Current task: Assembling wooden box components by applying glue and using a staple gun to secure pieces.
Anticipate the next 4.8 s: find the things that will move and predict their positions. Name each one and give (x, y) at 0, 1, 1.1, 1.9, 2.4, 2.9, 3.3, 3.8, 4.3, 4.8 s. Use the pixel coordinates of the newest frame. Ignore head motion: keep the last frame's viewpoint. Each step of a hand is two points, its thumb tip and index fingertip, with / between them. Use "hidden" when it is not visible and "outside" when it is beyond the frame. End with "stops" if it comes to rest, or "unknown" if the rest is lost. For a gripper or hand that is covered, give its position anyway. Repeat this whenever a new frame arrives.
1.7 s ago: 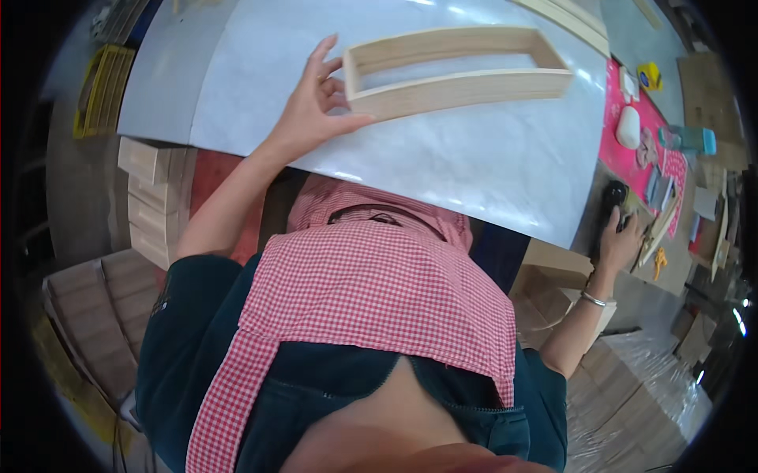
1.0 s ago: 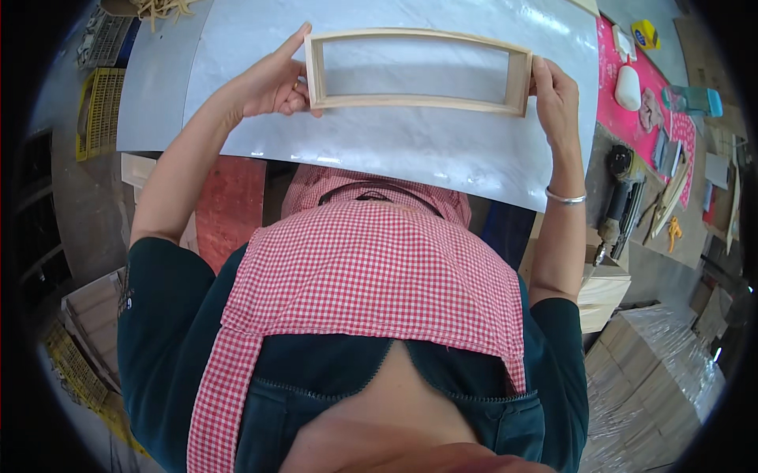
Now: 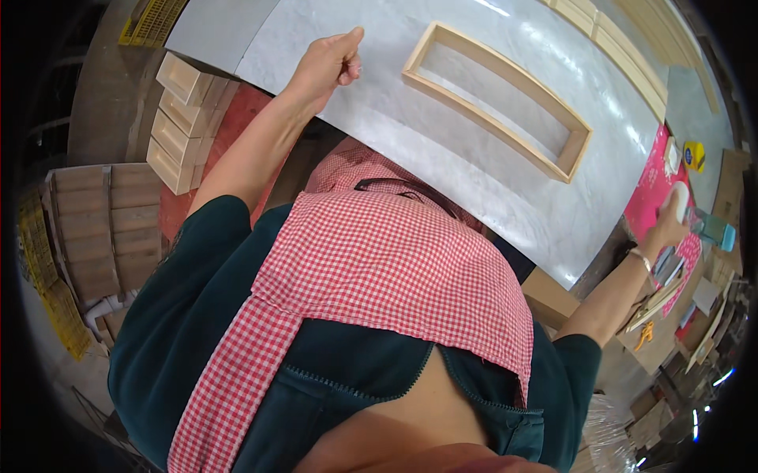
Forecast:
white glue bottle with red nozzle: (679, 201) (482, 106) (484, 100) (531, 89) (589, 155) (616, 196) (605, 223) (552, 201) (479, 127) (551, 197)
left hand: (360, 37)/(355, 59) (344, 68)/(348, 61) (343, 67)/(347, 59) (334, 63)/(339, 60) (338, 58)/(347, 57) (347, 57)/(353, 53) (354, 59)/(356, 53) (345, 63)/(347, 57) (320, 67)/(323, 65) (342, 65)/(342, 61)
right hand: (674, 189)/(680, 212) (476, 112)/(523, 94) (477, 105)/(524, 88) (524, 88)/(567, 87) (586, 152)/(620, 163) (616, 194)/(637, 210) (604, 222)/(627, 237) (551, 205)/(581, 209) (472, 129)/(517, 122) (549, 197)/(581, 203)

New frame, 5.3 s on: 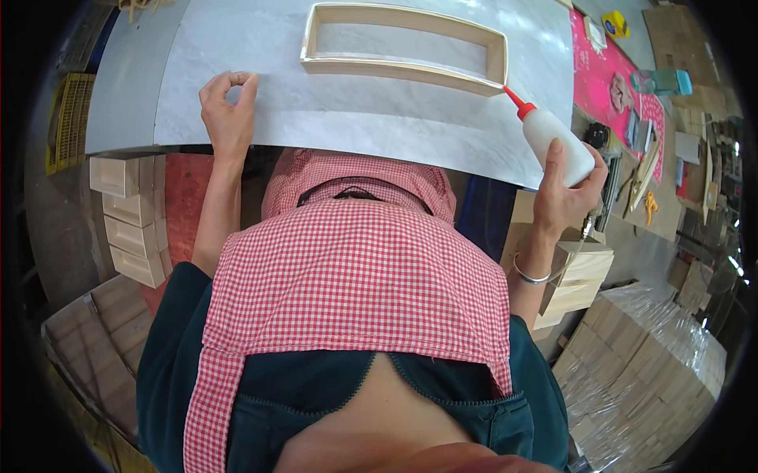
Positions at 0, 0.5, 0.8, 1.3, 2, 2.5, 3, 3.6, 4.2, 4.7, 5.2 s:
white glue bottle with red nozzle: (554, 143) (621, 82) (599, 73) stops
wide wooden panel: hidden hidden hidden hidden (568, 336) (505, 48) (406, 43) (406, 46) (400, 50) (409, 57) (405, 52)
left hand: (251, 81)/(247, 79) (225, 79)/(231, 93) (219, 61)/(223, 84) (193, 36)/(198, 49) (209, 43)/(216, 50) (215, 85)/(219, 89) (304, 70)/(293, 53) (305, 65)/(297, 57) (298, 69)/(289, 63) (277, 71)/(273, 63) (188, 90)/(193, 112)
right hand: (552, 141)/(578, 145) (611, 78)/(626, 97) (597, 65)/(608, 73) (564, 324)/(558, 333) (550, 325)/(540, 333) (549, 139)/(579, 102) (492, 81)/(483, 24) (485, 76)/(471, 35) (514, 101)/(514, 89) (515, 102)/(515, 102) (626, 202)/(625, 209)

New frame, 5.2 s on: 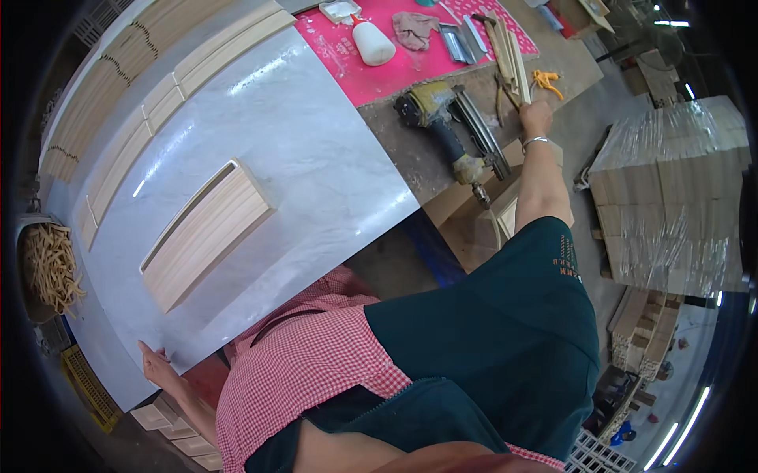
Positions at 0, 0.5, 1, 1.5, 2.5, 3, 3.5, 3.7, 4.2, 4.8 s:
narrow wooden strip: (518, 65) (538, 32) (169, 229) (179, 203) (185, 200) (190, 202) (199, 195) (187, 213) stops
left hand: (144, 346)/(159, 355) (129, 332)/(127, 321) (137, 281)/(129, 263) (142, 254)/(139, 246) (140, 250)/(142, 245) (145, 251)/(147, 249) (186, 253)/(153, 224) (232, 234)/(197, 191) (243, 231)/(215, 185) (236, 236)/(211, 201)
right hand: (526, 103)/(532, 109) (555, 88)/(561, 88) (238, 164)/(221, 144) (247, 137)/(246, 130) (251, 126)/(253, 123) (255, 128)/(258, 124) (264, 153)/(266, 144) (259, 160)/(261, 150) (256, 166)/(255, 156) (251, 165)/(252, 158)

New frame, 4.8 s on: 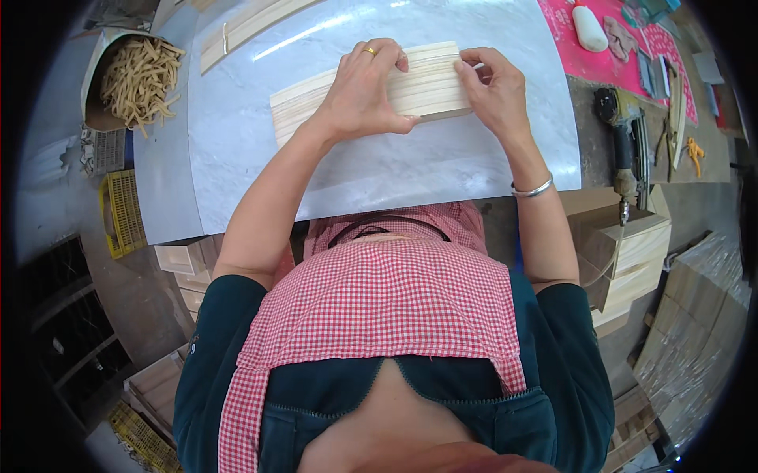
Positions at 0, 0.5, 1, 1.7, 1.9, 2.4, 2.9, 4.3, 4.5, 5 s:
pneumatic staple gun: (624, 137) (624, 137) (624, 137) (624, 137) (624, 137) (624, 137) (620, 122) (530, 127) (528, 110) (524, 100)
left hand: (407, 118)/(401, 71) (403, 121)/(394, 77) (427, 117)/(414, 78) (427, 117)/(410, 85) (428, 117)/(411, 85) (431, 117)/(413, 85) (435, 109)/(415, 81) (449, 107)/(436, 78) stops
right hand: (460, 63)/(461, 58) (484, 71)/(482, 69) (476, 114)/(474, 110) (470, 71)/(465, 62) (456, 73)/(453, 60) (496, 73)/(489, 55) (610, 136)/(617, 142) (526, 153)/(542, 169) (524, 133)/(540, 150) (520, 121)/(535, 138)

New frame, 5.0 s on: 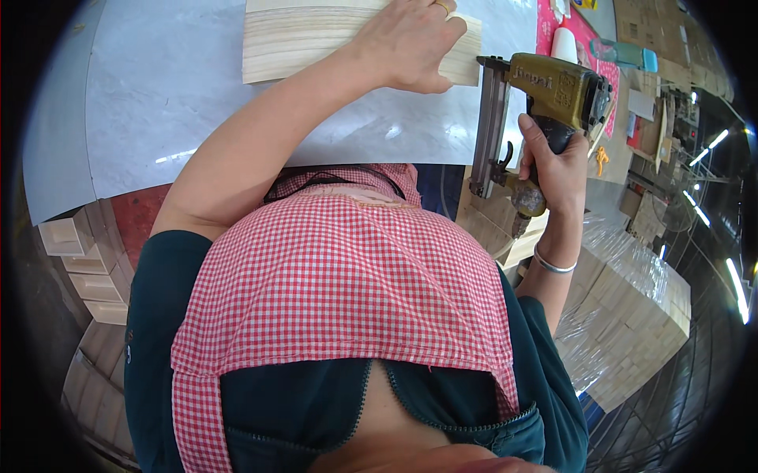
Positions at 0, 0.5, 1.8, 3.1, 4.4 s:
rectangular wooden box frame: (359, 57) (358, 52) (388, 61) (348, 36) (328, 23)
pneumatic staple gun: (540, 109) (543, 66) (509, 111) (395, 105) hidden
wide wooden panel: (359, 46) (358, 45) (385, 33) (370, 24) (348, 9)
narrow wooden strip: (365, 4) (361, 3) outside hidden hidden
left hand: (445, 70)/(444, 36) (439, 71)/(441, 36) (352, 70)/(344, 30) (331, 70)/(326, 23) (333, 64)/(325, 14)
right hand: (523, 119)/(525, 134) (532, 79)/(536, 96) (501, 129)/(509, 140) (411, 135)/(429, 134) unknown

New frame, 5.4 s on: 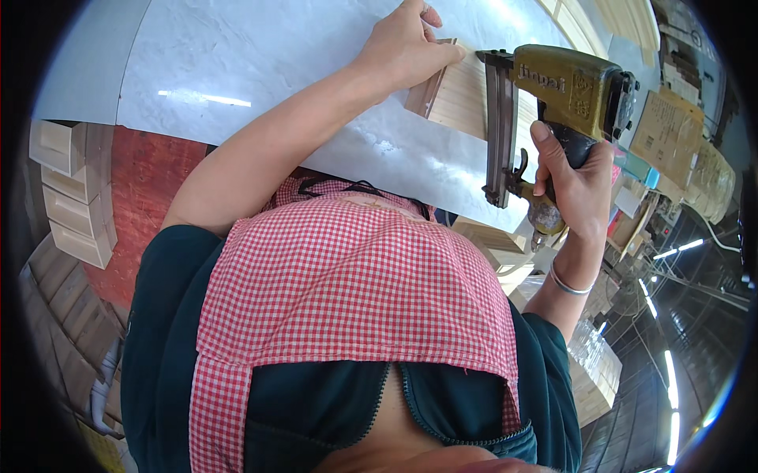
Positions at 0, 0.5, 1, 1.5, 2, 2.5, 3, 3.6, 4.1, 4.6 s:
rectangular wooden box frame: (474, 99) (479, 99) (484, 110) (486, 111) (487, 111) (295, 3) (59, 184) (69, 218) (58, 192) (58, 192)
pneumatic staple gun: (553, 109) (563, 112) (585, 148) (581, 144) (588, 185) (550, 187) (554, 180) hidden hidden hidden
wide wooden panel: (482, 104) (488, 104) (494, 110) (494, 109) (494, 108) (304, 1) (72, 134) (72, 197) hidden hidden
narrow wooden strip: (503, 66) (509, 68) (510, 79) (510, 79) (511, 79) (268, 3) hidden hidden hidden hidden
left hand: (456, 50)/(435, 32) (456, 41)/(439, 22) (473, 121)/(503, 82) unknown
right hand: (533, 127)/(539, 134) (546, 130)/(552, 138) (572, 156)/(571, 164) (570, 150)/(570, 161) (577, 187)/(578, 191) (542, 192)/(559, 193) (573, 172)/(577, 176) (572, 148)/(579, 150) (526, 87)/(541, 77) (555, 41)/(562, 23)

